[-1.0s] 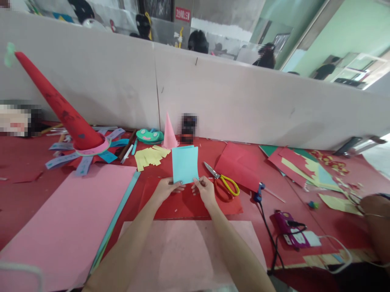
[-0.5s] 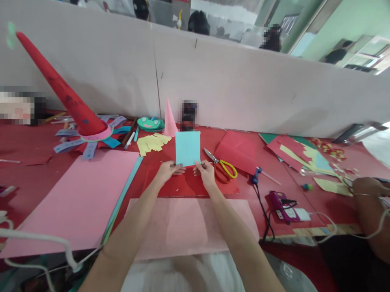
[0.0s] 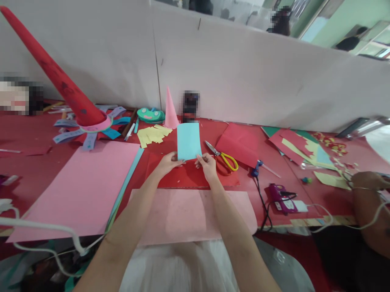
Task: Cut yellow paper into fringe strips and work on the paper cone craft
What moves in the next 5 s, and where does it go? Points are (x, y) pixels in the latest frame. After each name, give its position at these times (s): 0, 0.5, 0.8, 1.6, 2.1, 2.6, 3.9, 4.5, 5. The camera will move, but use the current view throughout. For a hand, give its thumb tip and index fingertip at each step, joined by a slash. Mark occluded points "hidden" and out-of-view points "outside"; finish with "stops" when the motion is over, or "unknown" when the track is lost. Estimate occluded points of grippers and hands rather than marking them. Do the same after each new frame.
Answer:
left hand: (185, 161)/(183, 156) (186, 158)/(182, 157) (185, 157)/(181, 157) (185, 162)/(183, 155) (185, 159)/(183, 158) (185, 158)/(182, 158) (185, 160)/(183, 155) (185, 159)/(183, 156) (188, 164)/(173, 141)

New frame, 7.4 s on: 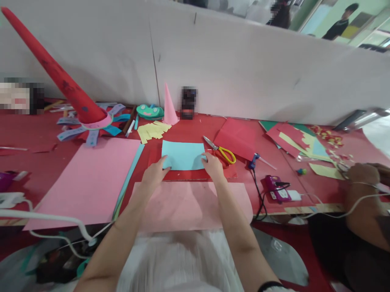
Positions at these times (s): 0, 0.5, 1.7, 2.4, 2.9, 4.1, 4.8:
pink paper cone: (169, 107) (169, 107) (169, 107) (169, 107) (169, 107) (180, 103) (186, 147)
left hand: (169, 167)/(165, 156) (183, 174)/(178, 159) unknown
right hand: (203, 159)/(201, 155) (206, 165)/(207, 156) (212, 157)/(210, 150) (207, 161)/(202, 156) (186, 150)/(184, 150) (194, 143)/(191, 143) (200, 142)/(199, 142)

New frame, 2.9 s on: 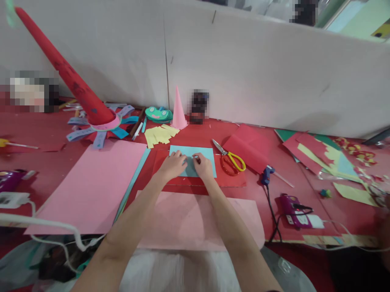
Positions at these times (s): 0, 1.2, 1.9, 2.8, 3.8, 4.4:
pink paper cone: (179, 112) (189, 111) (194, 156) (195, 164) (193, 165) (193, 168)
left hand: (185, 161)/(187, 159) (193, 118)/(187, 104) (194, 169)/(196, 153) (186, 149)/(188, 150) (185, 154)/(189, 155) (185, 155)/(189, 155)
right hand: (194, 157)/(191, 156) (203, 150)/(200, 150) (210, 150)/(208, 149) (209, 149)/(206, 148) (196, 174)/(191, 157) (196, 177)/(189, 160)

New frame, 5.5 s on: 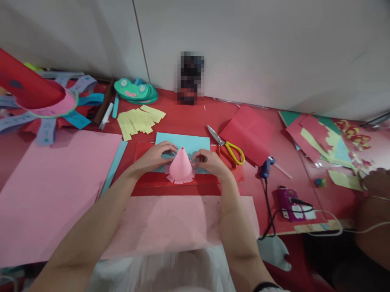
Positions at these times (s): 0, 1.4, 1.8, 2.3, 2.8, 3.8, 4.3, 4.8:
left hand: (176, 158)/(177, 156) (176, 157)/(177, 157) (175, 157)/(177, 157) (177, 152)/(183, 146) (183, 178)/(193, 157) (170, 158)/(174, 151) (168, 150)/(171, 143) (174, 172)/(186, 151)
right hand: (192, 164)/(193, 161) (194, 162)/(193, 162) (194, 163)/(194, 162) (195, 163)/(194, 162) (194, 163)/(193, 161) (194, 163)/(195, 161) (197, 152)/(200, 154) (207, 143)/(207, 147)

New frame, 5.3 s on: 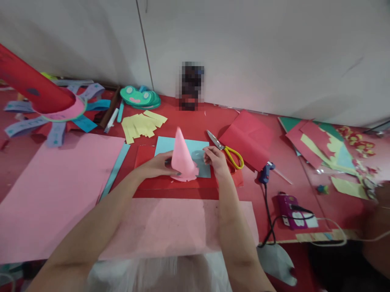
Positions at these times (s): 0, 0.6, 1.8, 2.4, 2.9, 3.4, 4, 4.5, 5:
pink paper cone: (182, 158) (163, 101) (161, 99) stops
teal pen: (120, 113) (120, 113) (118, 103) (190, 147) (199, 156) stops
left hand: (180, 173)/(185, 156) (169, 121)/(163, 107) (126, 116)/(118, 110) (183, 156)/(180, 155) (183, 156)/(180, 165) (185, 162)/(184, 168) (185, 161)/(187, 172) (184, 159)/(186, 168) (185, 156)/(183, 166)
right hand: (205, 148)/(205, 150) (204, 147)/(204, 150) (202, 148)/(202, 150) (189, 155)/(183, 151) (191, 150)/(190, 156) (187, 155)/(189, 159) (185, 155)/(189, 163) (188, 152)/(189, 161) (190, 148)/(191, 159)

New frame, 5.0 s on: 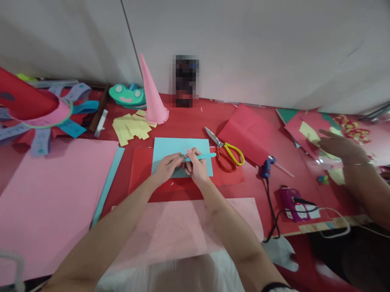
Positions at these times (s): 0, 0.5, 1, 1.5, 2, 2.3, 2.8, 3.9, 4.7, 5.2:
teal pen: (202, 157) (203, 155) (221, 149) (211, 151) (213, 150) (212, 151) (211, 153) (200, 151) (107, 113) (107, 113)
left hand: (183, 157)/(182, 167) (189, 162)/(190, 170) (182, 157)/(180, 168) (183, 157)/(177, 167) (184, 157)/(178, 167) (184, 157)/(178, 167) (188, 160)/(184, 167) (187, 159)/(184, 167) (103, 133)/(97, 132) unknown
right hand: (189, 148)/(190, 159) (185, 152)/(191, 163) (212, 141)/(212, 152) (204, 142)/(207, 151) (205, 142)/(209, 151) (206, 142)/(208, 152) (203, 143)/(204, 155) (190, 151)/(187, 156) (185, 149)/(182, 155) (187, 147)/(182, 151)

